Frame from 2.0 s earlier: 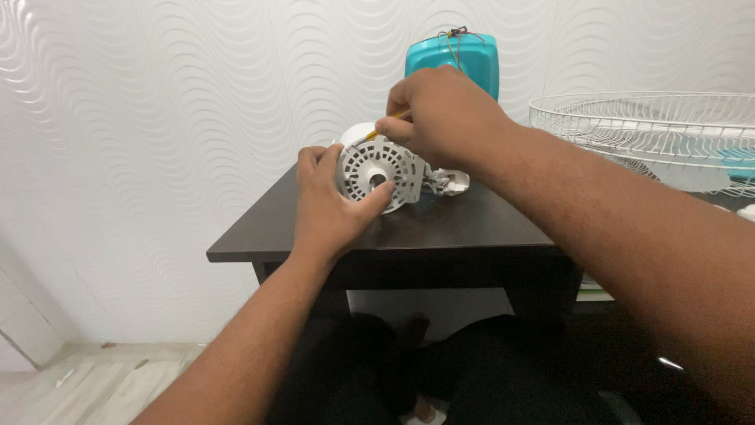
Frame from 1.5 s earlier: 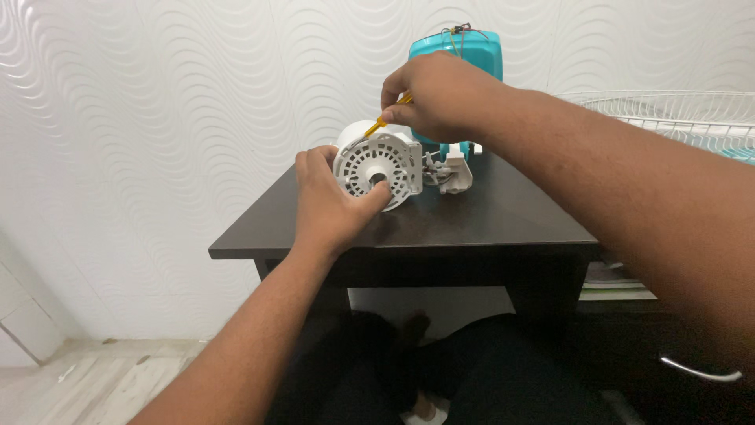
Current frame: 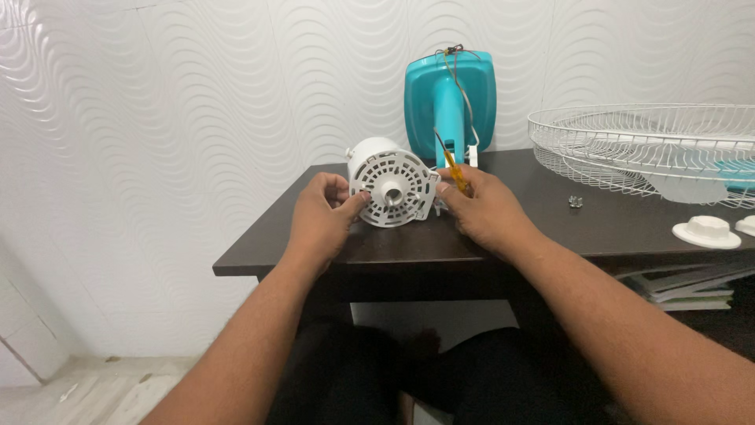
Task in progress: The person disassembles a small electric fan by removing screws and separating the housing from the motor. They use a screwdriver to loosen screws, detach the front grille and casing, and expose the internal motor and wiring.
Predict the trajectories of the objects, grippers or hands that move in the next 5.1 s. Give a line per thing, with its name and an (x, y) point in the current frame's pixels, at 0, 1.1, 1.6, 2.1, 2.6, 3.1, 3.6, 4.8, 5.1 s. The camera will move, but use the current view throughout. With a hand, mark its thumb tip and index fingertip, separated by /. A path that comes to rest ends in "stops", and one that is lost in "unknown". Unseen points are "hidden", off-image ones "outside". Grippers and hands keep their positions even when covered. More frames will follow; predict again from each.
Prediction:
yellow-handled screwdriver: (454, 170) (454, 170) (436, 183) (425, 200) (433, 184) (457, 166) (450, 169) (442, 120) (396, 105)
round white perforated motor cover: (393, 189) (384, 172) (384, 153) (395, 153) (393, 150) (374, 151) (363, 153) stops
fan motor in white cylindrical housing: (376, 159) (377, 165) (380, 151) (390, 152) (390, 150) (373, 151) (362, 153) stops
teal fan base with neck: (449, 106) (449, 106) (455, 106) (482, 105) (483, 104) (483, 102) (469, 102) (466, 93) (466, 93)
left hand: (366, 196)/(351, 192) (382, 149)/(346, 168) (373, 135)/(344, 106) (397, 141)/(366, 129) (402, 135)/(354, 144) (378, 141)/(344, 143) (373, 144)/(325, 138) (382, 150)/(326, 154) (378, 150)/(323, 157)
right hand: (440, 188)/(439, 178) (434, 190)/(429, 183) (423, 204)/(412, 197) (417, 215)/(406, 203) (418, 204)/(419, 220) (441, 171)/(462, 147) (433, 174)/(455, 146) (447, 133)/(449, 140) (393, 112)/(404, 97)

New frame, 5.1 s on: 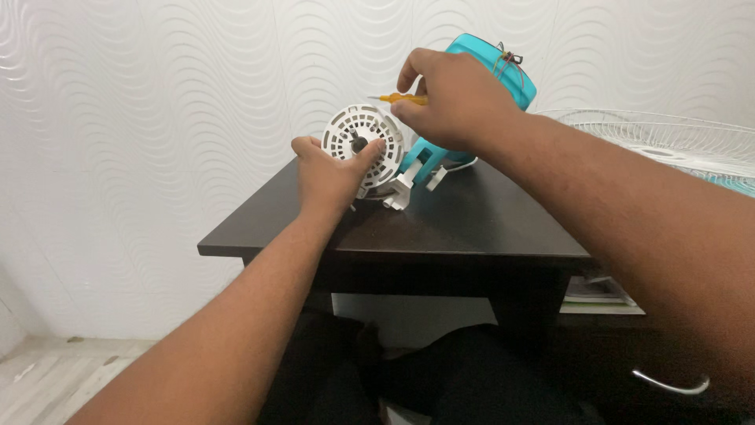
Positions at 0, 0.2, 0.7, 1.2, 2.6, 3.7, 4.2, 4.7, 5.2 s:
yellow-handled screwdriver: (403, 99) (392, 96) (379, 90) (371, 96) (381, 107) (352, 97) (351, 85) (374, 99) (372, 105)
teal fan base with neck: (474, 94) (474, 94) (474, 94) (474, 94) (474, 94) (473, 91) (473, 113) (487, 103) (493, 102)
left hand: (380, 144)/(323, 146) (379, 144)/(322, 147) (378, 143)/(325, 134) (373, 144)/(324, 136) (375, 148)/(319, 141) (383, 148)/(324, 140) (381, 146)/(322, 138) (376, 150)/(332, 121) (378, 152)/(331, 120)
right hand: (400, 106)/(411, 93) (389, 100)/(399, 89) (383, 94)/(378, 82) (378, 86)/(383, 91) (394, 111)/(386, 107) (352, 146)/(366, 115) (353, 93)/(369, 95) (376, 89)/(388, 83) (373, 92)/(383, 91)

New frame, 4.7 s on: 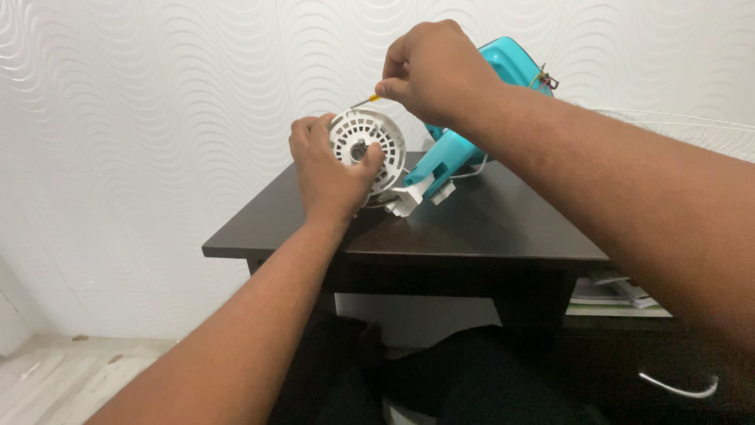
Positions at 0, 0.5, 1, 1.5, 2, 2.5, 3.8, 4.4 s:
yellow-handled screwdriver: (376, 97) (375, 103) (364, 100) (367, 101) (366, 102) hidden (366, 111) (412, 82)
teal fan base with neck: (492, 100) (498, 100) (490, 99) (476, 111) (471, 118) (471, 118) (471, 118) (482, 131)
left hand: (379, 149)/(335, 119) (381, 150)/(333, 118) (372, 153)/(328, 109) (368, 148)/(343, 125) (359, 141)/(344, 127) (359, 141)/(345, 122) (362, 145)/(352, 129) (360, 143)/(347, 119)
right hand: (379, 87)/(391, 80) (375, 89)/(386, 89) (367, 91)/(378, 92) (373, 89)/(383, 86) (370, 92)/(374, 87) (366, 109)/(380, 96) (373, 100)/(373, 100) (398, 93)/(419, 103)

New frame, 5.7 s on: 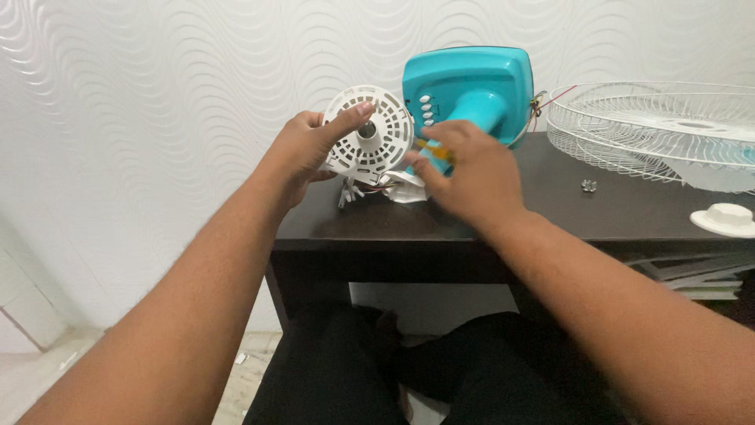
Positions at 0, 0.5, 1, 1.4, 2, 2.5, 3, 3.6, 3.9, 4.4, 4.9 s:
yellow-handled screwdriver: (438, 151) (420, 171) (435, 162) (458, 142) (445, 152) (436, 157) (431, 84) (366, 73) (363, 76) (361, 81) (404, 94)
round white perforated motor cover: (368, 131) (367, 124) (402, 147) (411, 148) (408, 150) (395, 139) (356, 122) (366, 134) (367, 136) (367, 139) (357, 140)
fan motor in white cylindrical housing: (367, 131) (364, 124) (360, 137) (364, 145) (360, 148) (344, 131) (315, 131) (314, 129) (308, 132) (306, 133) (302, 134)
left hand: (362, 114)/(343, 133) (340, 139)/(338, 145) (376, 144)/(368, 142) (353, 138)/(328, 136) (348, 130)/(339, 147) (302, 110)/(327, 129) (272, 123)/(317, 118) (281, 118)/(314, 127) (274, 122)/(313, 122) (271, 123)/(312, 123) (267, 129)/(319, 116)
right hand: (411, 155)/(429, 132) (412, 182)/(414, 167) (410, 173)/(428, 159) (432, 149)/(456, 142) (435, 153)/(452, 153) (425, 154)/(432, 147) (387, 73)/(421, 94) (328, 110)/(380, 111) (329, 107)/(384, 120) (327, 106)/(390, 114) (377, 128)/(379, 122)

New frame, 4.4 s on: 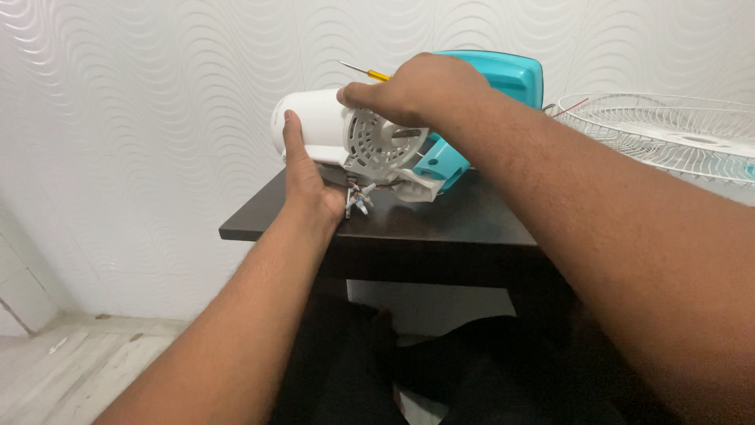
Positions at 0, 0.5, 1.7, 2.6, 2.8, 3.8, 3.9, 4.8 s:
yellow-handled screwdriver: (379, 76) (422, 91) outside outside outside (472, 163) (485, 162) (435, 153)
round white perforated motor cover: (383, 135) (375, 134) (720, 95) outside outside stops
fan motor in white cylindrical housing: (319, 126) (314, 126) (336, 132) (344, 133) (345, 130) (327, 123) (327, 123) (335, 128)
left hand: (284, 114)/(324, 116) (280, 120)/(332, 109) (282, 124)/(325, 113) (292, 121)/(328, 116) (291, 119)/(329, 111) (269, 124)/(309, 111) (270, 126)/(308, 113) (281, 123)/(325, 104)
right hand: (344, 99)/(405, 111) (394, 123)/(395, 118) (698, 131)/(692, 142) outside outside (454, 169)/(470, 140) (462, 160)/(482, 133) (401, 137)/(421, 145)

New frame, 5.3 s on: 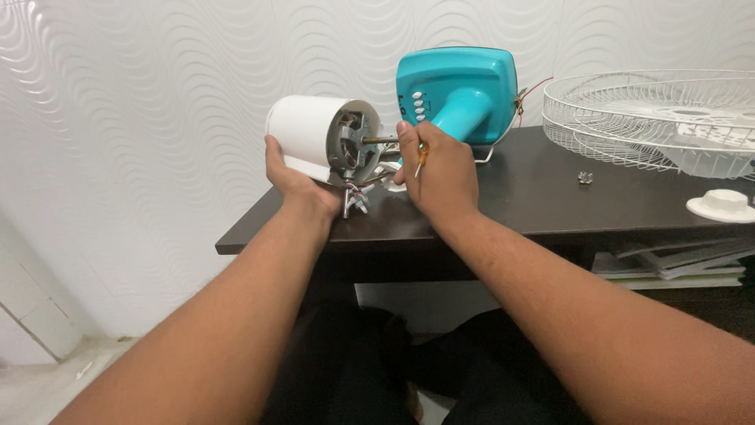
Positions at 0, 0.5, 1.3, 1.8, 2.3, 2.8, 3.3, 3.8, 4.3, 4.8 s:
yellow-handled screwdriver: (422, 153) (420, 160) (420, 164) (419, 157) (423, 161) (412, 169) (409, 170) (406, 171) (413, 166) (415, 169)
fan motor in white cylindrical housing: (322, 138) (325, 140) (322, 141) (323, 140) (335, 136) (338, 138) (340, 143) (338, 141) (346, 134) (345, 136)
left hand: (268, 142)/(309, 122) (268, 146)/(308, 124) (268, 154)/(306, 125) (268, 153)/(307, 126) (276, 137)/(318, 119) (278, 133)/(318, 120) (284, 136)/(319, 129) (278, 140)/(318, 126) (289, 134)/(329, 132) (302, 155)/(318, 146)
right hand: (398, 127)/(407, 160) (398, 136)/(403, 144) (397, 135)/(402, 149) (394, 134)/(405, 153) (387, 149)/(395, 164) (388, 157)/(397, 160) (385, 160)/(395, 161) (381, 163)/(392, 161) (387, 158)/(397, 154) (387, 156)/(397, 151)

